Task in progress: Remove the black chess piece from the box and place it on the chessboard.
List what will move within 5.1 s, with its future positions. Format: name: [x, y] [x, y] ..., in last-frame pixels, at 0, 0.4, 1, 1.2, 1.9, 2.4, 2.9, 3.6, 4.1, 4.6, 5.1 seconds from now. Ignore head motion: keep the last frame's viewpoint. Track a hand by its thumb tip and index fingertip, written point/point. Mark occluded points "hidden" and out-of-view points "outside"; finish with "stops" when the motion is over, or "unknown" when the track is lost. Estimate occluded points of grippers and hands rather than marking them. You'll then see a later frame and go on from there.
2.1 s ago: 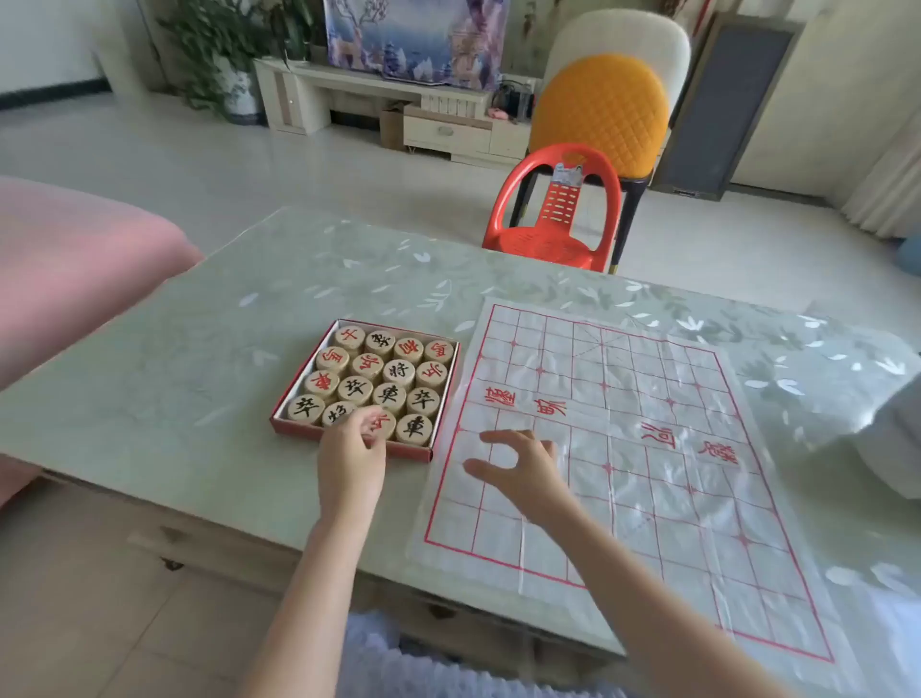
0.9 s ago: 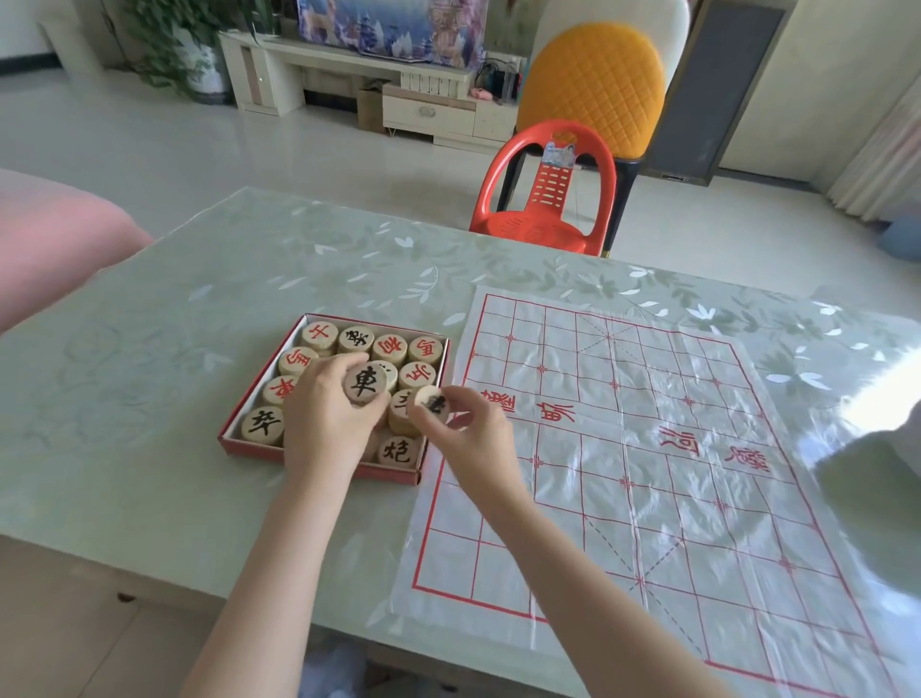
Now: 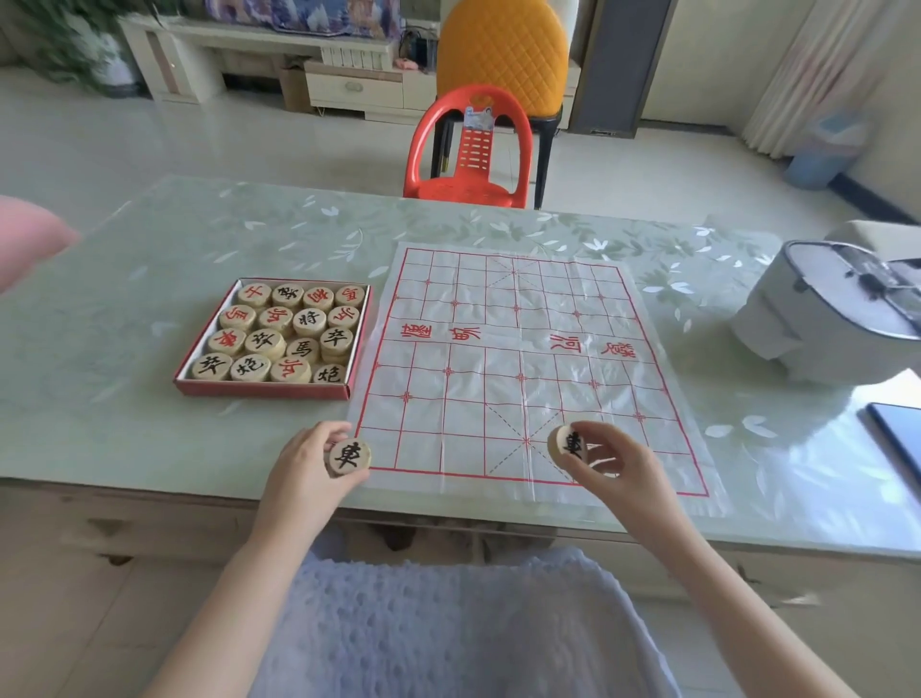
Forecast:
black chariot (車) wooden piece: [567, 443] [581, 457] [722, 488] [711, 486] stops
black cannon (炮) wooden piece: [328, 374] [328, 374] [328, 374] [328, 374] [328, 374] [328, 374] [327, 369] [398, 361] [406, 383] [403, 390] [401, 390]
black soldier (卒) wooden piece: [337, 340] [337, 340] [337, 340] [337, 340] [337, 340] [337, 340] [337, 340] [336, 337] [336, 331] [356, 346] [379, 355]
left hand: [368, 473]/[353, 429] [391, 462]/[359, 417] [532, 480]/[534, 458] [516, 478]/[520, 459] [380, 425]/[394, 410] [269, 364]/[278, 348] [275, 368]/[283, 357] [343, 344]/[331, 319] [353, 345]/[332, 309] [369, 360]/[352, 325] [385, 356]/[379, 329]
right hand: [559, 454]/[565, 434] [573, 467]/[579, 441] [709, 495]/[719, 467] [702, 491]/[710, 458] [462, 419]/[455, 396] [331, 361]/[342, 358] [336, 364]/[343, 348] [402, 364]/[402, 349] [415, 376]/[416, 369] [413, 381]/[420, 370] [420, 377]/[418, 372]

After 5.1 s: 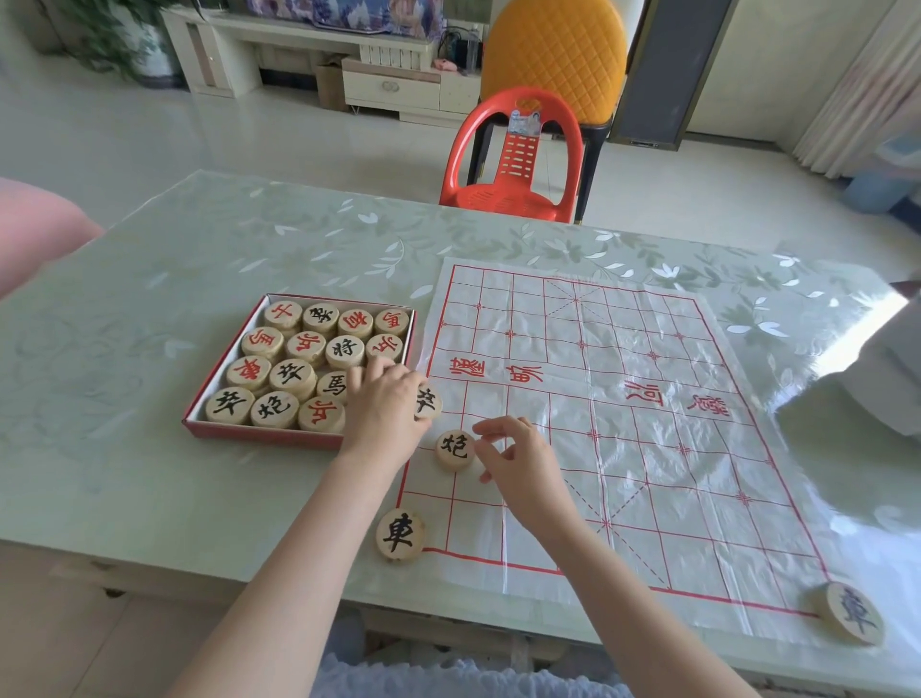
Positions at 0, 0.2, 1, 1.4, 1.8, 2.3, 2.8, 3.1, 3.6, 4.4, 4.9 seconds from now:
black horse (馬) wooden piece: [334, 384] [334, 384] [334, 384] [338, 384] [324, 367] [360, 370] [475, 399] [503, 410] [448, 499] [446, 542] [447, 543]
red soldier (兵) wooden piece: hidden hidden [373, 386] [373, 386] [369, 389] [434, 387] [568, 386] [592, 381] [552, 409] [551, 439] [516, 369]
left hand: [434, 402]/[427, 367] [438, 403]/[419, 378] [342, 376]/[324, 366] [356, 386]/[319, 371] [341, 372]/[309, 349] [383, 378]/[359, 344] [499, 409]/[481, 381] [522, 412]/[504, 390] [476, 517]/[452, 480] [471, 565]/[440, 530] [445, 424]/[444, 401]
right hand: [477, 434]/[473, 426] [478, 435]/[473, 425] [414, 402]/[410, 389] [370, 387]/[392, 369] [359, 397]/[392, 374] [420, 419]/[437, 369] [554, 397]/[563, 374] [577, 393]/[592, 367] [540, 424]/[547, 392] [536, 460]/[541, 415] [493, 375]/[522, 354]

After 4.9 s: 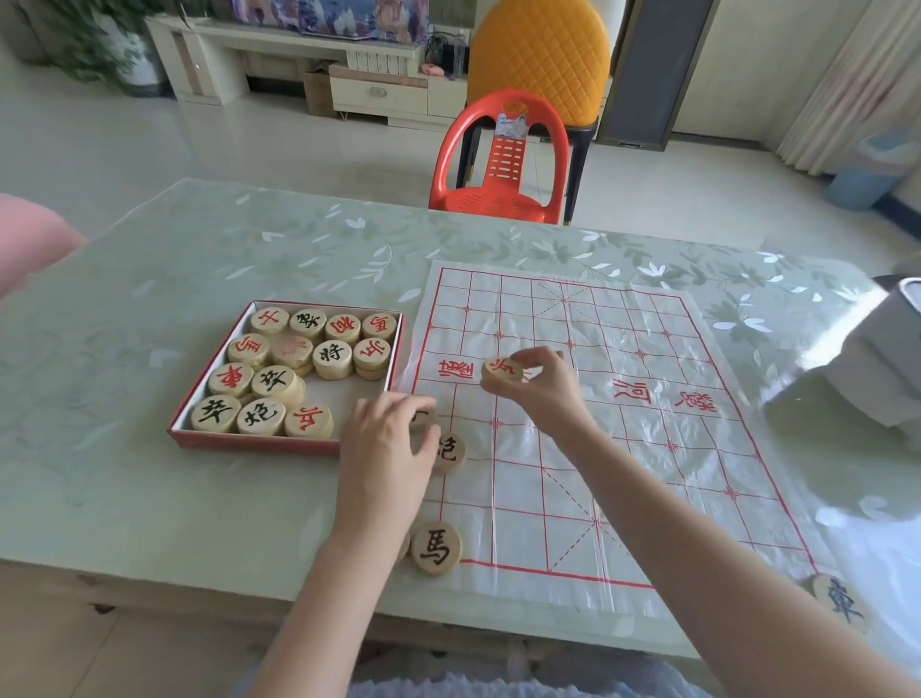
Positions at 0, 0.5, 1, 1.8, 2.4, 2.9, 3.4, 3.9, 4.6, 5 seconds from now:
red soldier (兵) wooden piece: [502, 370] [500, 328] stops
red soldier (兵) wooden piece: [308, 419] [308, 419] [310, 409] [342, 367] [425, 370] [446, 329] [430, 320] stops
black soldier (卒) wooden piece: hidden hidden hidden hidden [320, 421] [388, 359] [395, 376] [455, 386] [493, 413] [494, 417]
left hand: [433, 427]/[431, 403] [321, 384]/[327, 366] [333, 412]/[314, 389] [367, 365]/[315, 308] [321, 413]/[309, 400] [416, 365]/[396, 329] [422, 387]/[394, 340] [483, 392]/[457, 343] [334, 396]/[345, 372] [281, 411]/[278, 383]
right hand: [480, 376]/[510, 355] [480, 326]/[518, 319] [481, 321]/[514, 317] [338, 397]/[331, 344] [411, 387]/[424, 344] [437, 333]/[451, 305] [419, 332]/[436, 304] [465, 387]/[460, 375] [499, 408]/[497, 397] [482, 386]/[470, 376]

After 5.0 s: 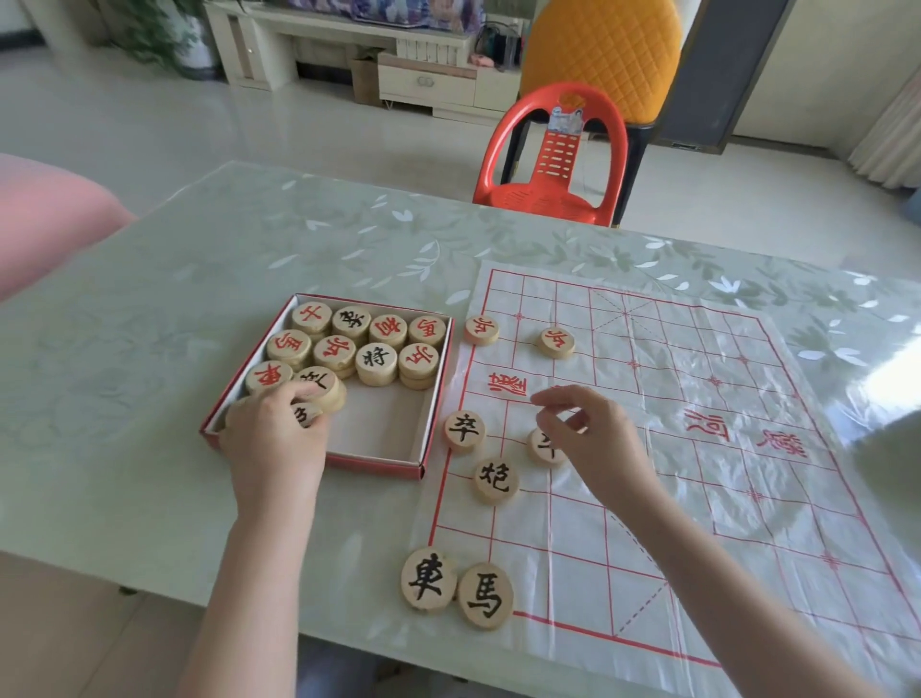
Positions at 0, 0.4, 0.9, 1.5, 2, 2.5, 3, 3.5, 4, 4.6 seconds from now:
black cannon (炮) wooden piece: [304, 416] [308, 419] [315, 387] [427, 397] [546, 455] [836, 539] [850, 544] [841, 547] [833, 548] [833, 548]
black soldier (卒) wooden piece: [317, 383] [317, 383] [317, 383] [317, 383] [487, 407] [706, 474] [777, 482] [809, 470] [856, 487] [863, 508]
left hand: [319, 419]/[318, 388] [331, 431]/[309, 372] [354, 387]/[299, 312] [335, 396]/[313, 361] [510, 439]/[499, 367] [719, 509]/[722, 434] [792, 514]/[795, 458] [828, 506]/[826, 445] [872, 521]/[873, 457] [885, 542]/[875, 471]
right hand: [543, 410]/[530, 398] [433, 385]/[415, 377] [339, 373]/[335, 384] [441, 394]/[429, 375] [534, 493]/[542, 436] [809, 562]/[828, 512] [827, 565]/[839, 516] [807, 562]/[829, 512] [846, 571]/[876, 519] [895, 581]/outside

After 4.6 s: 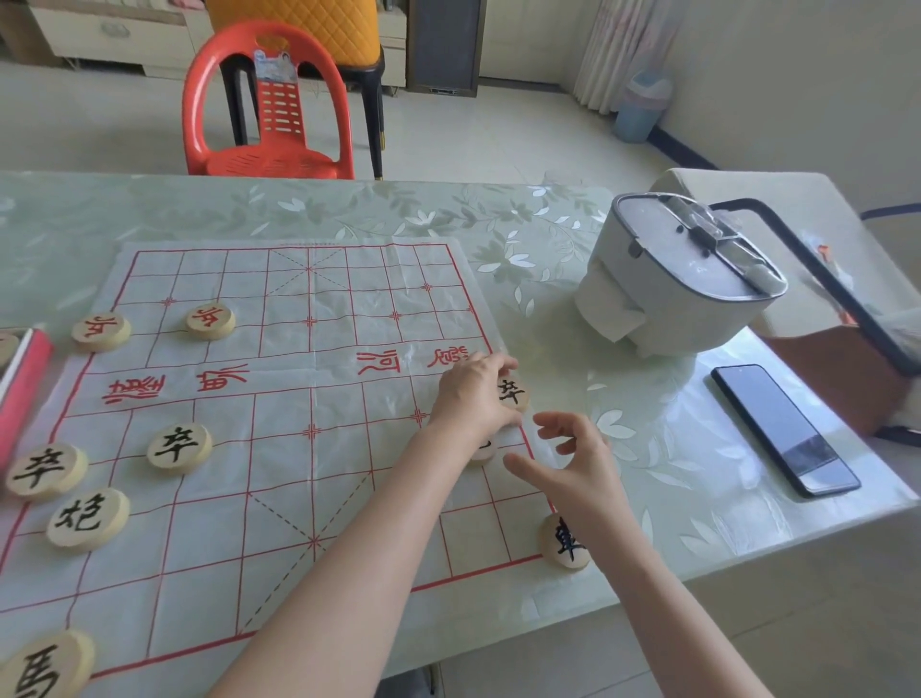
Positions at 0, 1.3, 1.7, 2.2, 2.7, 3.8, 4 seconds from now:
black elephant (象) wooden piece: outside outside outside outside outside [158, 624] [169, 626]
black advisor (士) wooden piece: outside outside outside outside outside [248, 608] [236, 632]
left hand: [523, 417]/[515, 358] outside outside outside outside [168, 657]/[145, 591] [172, 659]/[161, 595]
right hand: [507, 452]/[534, 414] outside outside outside outside [218, 642]/[252, 560] [203, 663]/[245, 578]

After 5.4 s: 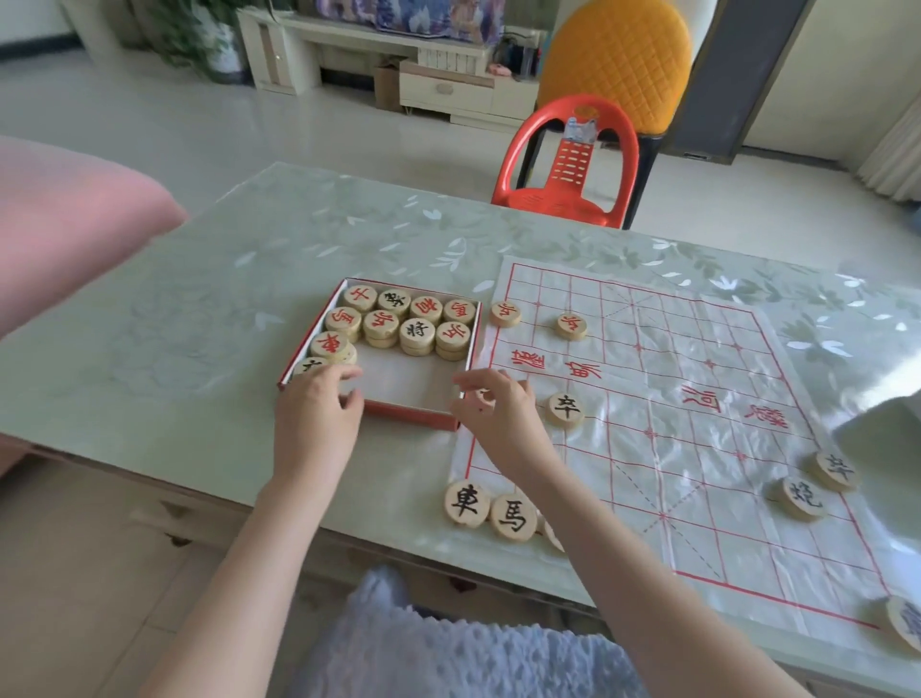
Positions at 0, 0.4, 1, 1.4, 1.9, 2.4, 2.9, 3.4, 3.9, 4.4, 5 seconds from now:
black soldier (卒) wooden piece: [309, 368] [318, 368] [273, 334] [282, 364] [315, 355] [516, 370] [621, 413] [649, 425] stops
black soldier (卒) wooden piece: hidden hidden [316, 379] [321, 375] [361, 349] [543, 385] [697, 423] [750, 445] stops
left hand: [352, 390]/[357, 369] [335, 375]/[306, 356] [297, 331]/[266, 313] [304, 368]/[276, 341] [340, 358]/[320, 333] [537, 385]/[521, 347] [641, 433]/[626, 392] [670, 434]/[649, 400] [683, 439]/[652, 394] [504, 366]/[501, 343] [427, 337]/[417, 313]
right hand: [455, 396]/[452, 376] [391, 375]/[392, 357] [340, 369]/[346, 366] [312, 375]/[334, 377] [359, 365]/[357, 333] [519, 414]/[516, 363] [673, 436]/[689, 400] [731, 455]/[743, 422] [733, 458]/[749, 415] [620, 405]/[619, 378] [521, 369]/[516, 350]

